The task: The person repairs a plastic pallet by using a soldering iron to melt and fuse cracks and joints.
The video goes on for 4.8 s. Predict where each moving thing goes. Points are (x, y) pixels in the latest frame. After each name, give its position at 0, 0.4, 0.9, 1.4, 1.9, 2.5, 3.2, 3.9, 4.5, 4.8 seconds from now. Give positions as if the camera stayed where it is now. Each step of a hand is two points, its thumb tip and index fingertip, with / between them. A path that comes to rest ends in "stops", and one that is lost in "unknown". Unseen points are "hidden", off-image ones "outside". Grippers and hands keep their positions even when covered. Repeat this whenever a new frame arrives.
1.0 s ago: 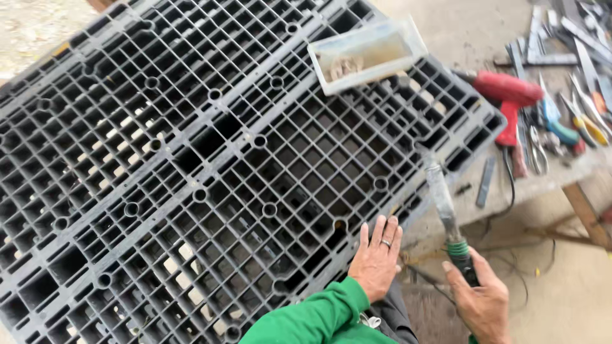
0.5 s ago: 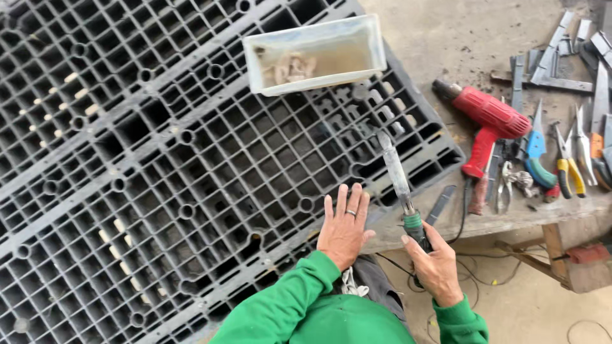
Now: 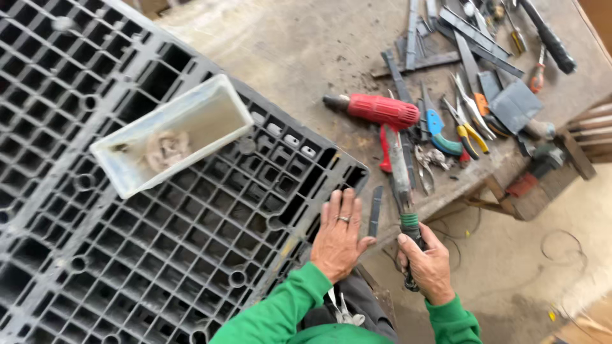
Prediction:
green-handled soldering iron: (404, 203) (445, 150) (457, 108) (469, 87) (455, 94) stops
translucent rectangular plastic tub: (172, 137) (172, 137) (172, 137) (172, 137) (172, 137) (172, 137) (121, 106) outside outside outside
small crumpled gray rag: (435, 158) (435, 158) (435, 158) (435, 158) (441, 135) (249, 111) (189, 93) outside outside outside
left hand: (374, 238)/(356, 198) (454, 168)/(459, 169) (477, 109)/(474, 112) (454, 131)/(447, 111) (459, 116)/(455, 100) (241, 125)/(206, 111) (184, 130)/(174, 117) (309, 2)/outside outside outside
right hand: (400, 235)/(401, 223) (450, 167)/(454, 157) (479, 106)/(492, 92) (489, 91)/(505, 67) (460, 115)/(452, 102) (248, 103)/(238, 87) (189, 85)/(187, 65) outside outside outside

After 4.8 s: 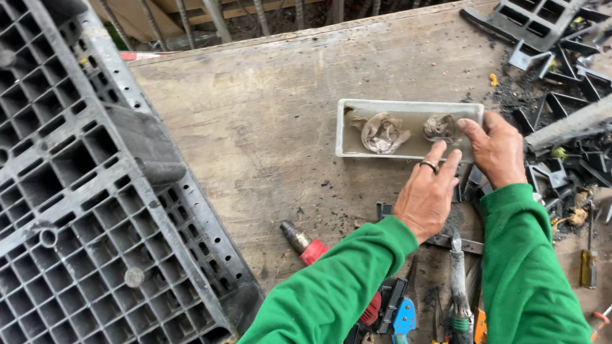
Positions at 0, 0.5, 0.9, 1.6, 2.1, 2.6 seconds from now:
black plastic grid pallet: (72, 196) (72, 196) (72, 196) outside outside outside
left hand: (453, 182)/(454, 153) (357, 305)/(345, 278) outside outside outside outside
right hand: (465, 121)/(472, 118) (370, 201)/(364, 198) (230, 315)/(229, 309) outside/(245, 341) outside outside

